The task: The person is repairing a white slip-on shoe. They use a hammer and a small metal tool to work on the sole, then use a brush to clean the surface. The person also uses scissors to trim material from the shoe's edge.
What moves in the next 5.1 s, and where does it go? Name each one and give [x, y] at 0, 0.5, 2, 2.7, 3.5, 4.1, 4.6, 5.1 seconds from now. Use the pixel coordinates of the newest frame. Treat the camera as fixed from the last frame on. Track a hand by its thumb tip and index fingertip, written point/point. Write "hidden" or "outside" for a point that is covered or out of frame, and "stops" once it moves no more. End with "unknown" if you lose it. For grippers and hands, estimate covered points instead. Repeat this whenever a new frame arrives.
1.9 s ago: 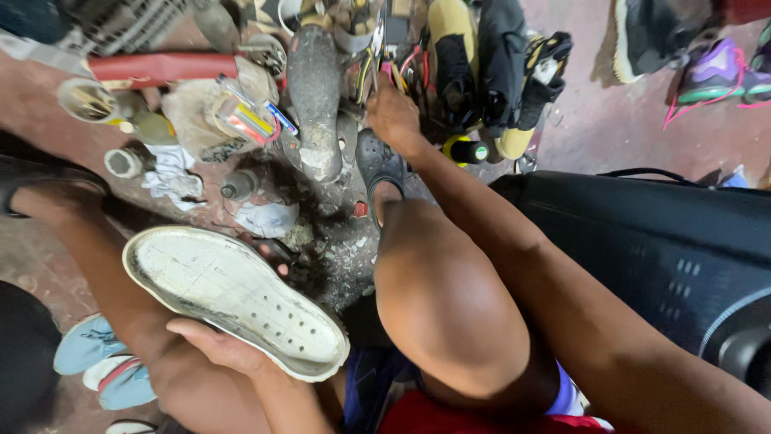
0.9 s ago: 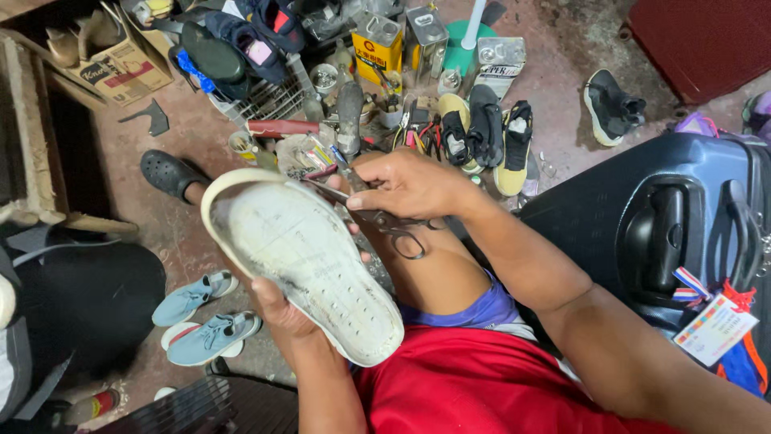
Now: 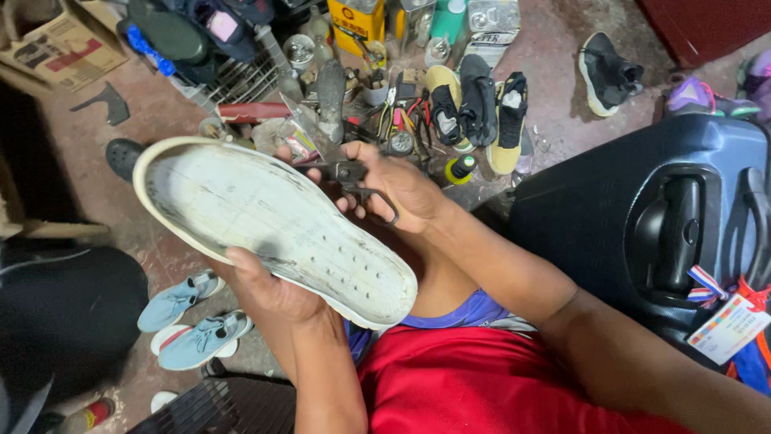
white shoe sole: [275, 231] [288, 242] [296, 216] [297, 214] [304, 213] [297, 209] [296, 192] [290, 193]
metal scissors: [337, 172] [384, 81] [360, 135] [373, 156] [376, 155] [377, 163] [383, 149] [394, 171]
left hand: [229, 258]/[237, 165] [211, 273]/[246, 182] [241, 170]/[284, 151] [239, 168]/[279, 142] [244, 167]/[282, 140] [236, 180]/[266, 146] [240, 175]/[285, 146] [223, 182]/[260, 142]
right hand: [369, 157]/[333, 157] [390, 61]/[382, 59] [326, 164]/[331, 151] [332, 172]/[338, 163] [346, 170]/[344, 162] [338, 180]/[323, 172] [346, 182]/[347, 166] [354, 193]/[358, 178]

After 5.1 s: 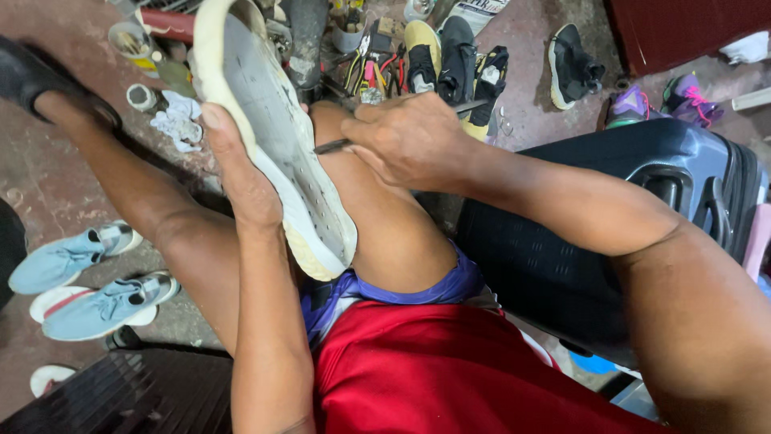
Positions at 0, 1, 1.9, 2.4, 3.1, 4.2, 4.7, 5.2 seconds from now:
white shoe sole: [275, 139] [265, 140] [263, 143] [256, 140] [256, 145] [162, 192] [184, 172] [208, 173]
metal scissors: [398, 127] [400, 129] [397, 129] [391, 132] [396, 139] [407, 29] [390, 73] [379, 73]
left hand: [196, 113]/[238, 71] [179, 112]/[250, 75] [168, 119]/[248, 79] [166, 122]/[241, 76] [167, 112]/[235, 65] [76, 210]/[130, 149] [107, 187]/[176, 129] [142, 167]/[189, 142]
right hand: [350, 146]/[357, 130] [352, 150]/[360, 136] [346, 150]/[349, 128] [349, 157]/[345, 132] [360, 166]/[365, 152] [394, 29]/[413, 40] [399, 51]/[394, 58] [379, 58]/[383, 58]

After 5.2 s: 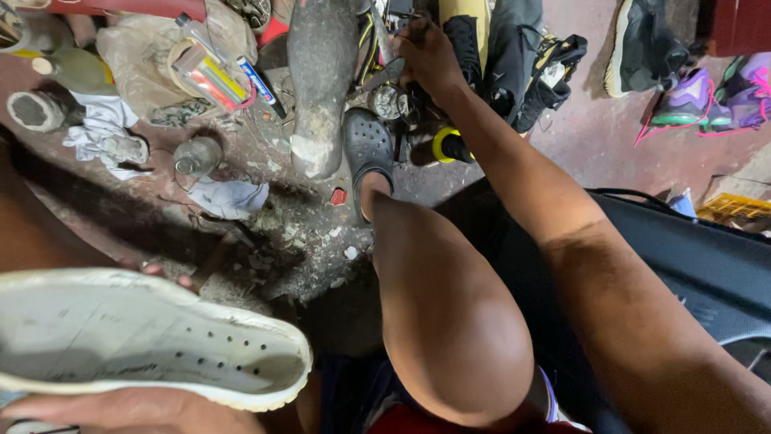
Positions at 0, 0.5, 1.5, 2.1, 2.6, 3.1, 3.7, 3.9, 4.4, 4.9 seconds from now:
white shoe sole: [133, 338] [147, 340] [161, 333] [185, 306] [172, 339] outside outside outside outside outside
metal scissors: [392, 63] [391, 27] hidden hidden hidden hidden hidden hidden hidden hidden
small gray-white scrap of sandpaper: hidden hidden hidden hidden [365, 168] outside outside outside outside outside
left hand: [6, 395]/[86, 283] [100, 310]/[126, 274] [100, 306]/[150, 256] [77, 323]/[132, 244] [23, 415]/[89, 275] outside outside outside outside outside
right hand: [395, 38]/[401, 35] [375, 46]/[376, 42] [376, 66]/[382, 50] [336, 160]/[339, 156] [366, 168]/[372, 162] outside outside outside outside outside

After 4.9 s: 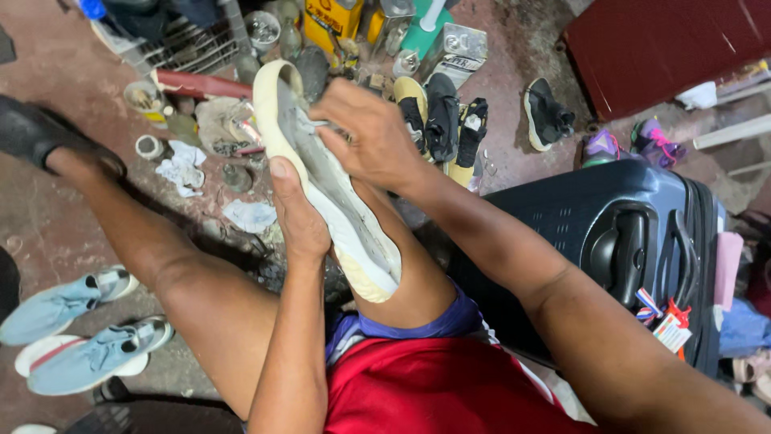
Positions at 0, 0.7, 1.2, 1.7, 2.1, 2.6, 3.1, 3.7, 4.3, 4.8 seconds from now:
small gray-white scrap of sandpaper: [316, 127] [302, 131] [321, 159] [322, 151] [323, 163] [312, 116] [302, 109] [335, 173] [333, 165] [313, 132]
right hand: [325, 133]/[323, 119] [320, 149]/[310, 133] [329, 158]/[324, 145] [331, 165]/[332, 151] [328, 169]/[326, 151] [319, 137]/[316, 122] [316, 122]/[318, 108] [343, 181]/[341, 166] [347, 189]/[344, 178] [320, 139]/[319, 126]

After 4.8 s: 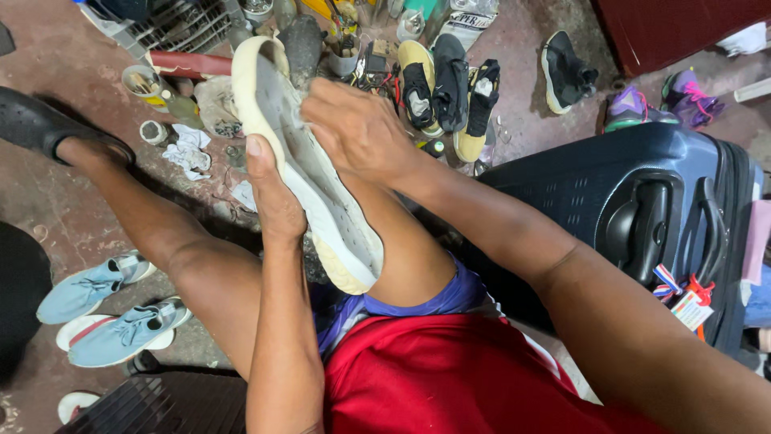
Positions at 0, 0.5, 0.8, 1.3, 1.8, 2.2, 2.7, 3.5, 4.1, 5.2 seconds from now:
white shoe sole: [306, 166] [311, 170] [305, 170] [306, 164] [310, 170] [305, 160] [308, 169] [309, 174] [298, 167] [286, 155]
small gray-white scrap of sandpaper: [300, 117] [305, 114] [299, 110] [292, 80] [295, 59] [292, 86] [304, 118] [297, 98] [320, 167] [333, 165]
left hand: [250, 139]/[286, 109] [262, 142]/[274, 101] [249, 142]/[278, 101] [254, 146]/[276, 102] [253, 154]/[280, 111] [253, 145]/[276, 106] [254, 144]/[279, 105] [263, 157]/[280, 109] [245, 151]/[272, 110] [268, 136]/[282, 92]
right hand: [309, 124]/[305, 110] [310, 120]/[304, 105] [306, 107]/[297, 94] [302, 102]/[296, 76] [310, 67]/[301, 45] [308, 108]/[297, 88] [309, 107]/[298, 92] [313, 102]/[308, 89] [323, 161]/[319, 154] [333, 164]/[325, 147]

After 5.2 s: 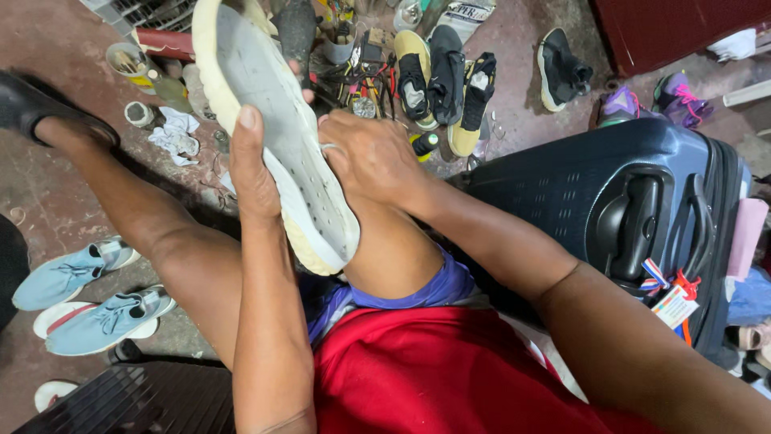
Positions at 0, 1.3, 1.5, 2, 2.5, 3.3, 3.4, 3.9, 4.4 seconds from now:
white shoe sole: [276, 135] [273, 144] [274, 144] [268, 152] [216, 240] [139, 315] [142, 302] [132, 304] [142, 294]
small gray-white scrap of sandpaper: [325, 148] [305, 144] [291, 117] [320, 171] [297, 218] [205, 313] [175, 290] [212, 312] [183, 290]
left hand: [256, 113]/[272, 69] [243, 123]/[269, 80] [246, 127]/[267, 82] [233, 140]/[252, 82] [128, 258]/[184, 186] [86, 348]/[122, 282] [92, 338]/[129, 279] [77, 340]/[121, 274] [88, 327]/[125, 272]
right hand: [325, 147]/[316, 129] [299, 134]/[297, 123] [292, 123]/[291, 110] [318, 174]/[313, 163] [304, 223]/[297, 213] [210, 312]/[199, 305] [185, 297]/[177, 289] [217, 311]/[204, 309] [186, 293]/[179, 287]

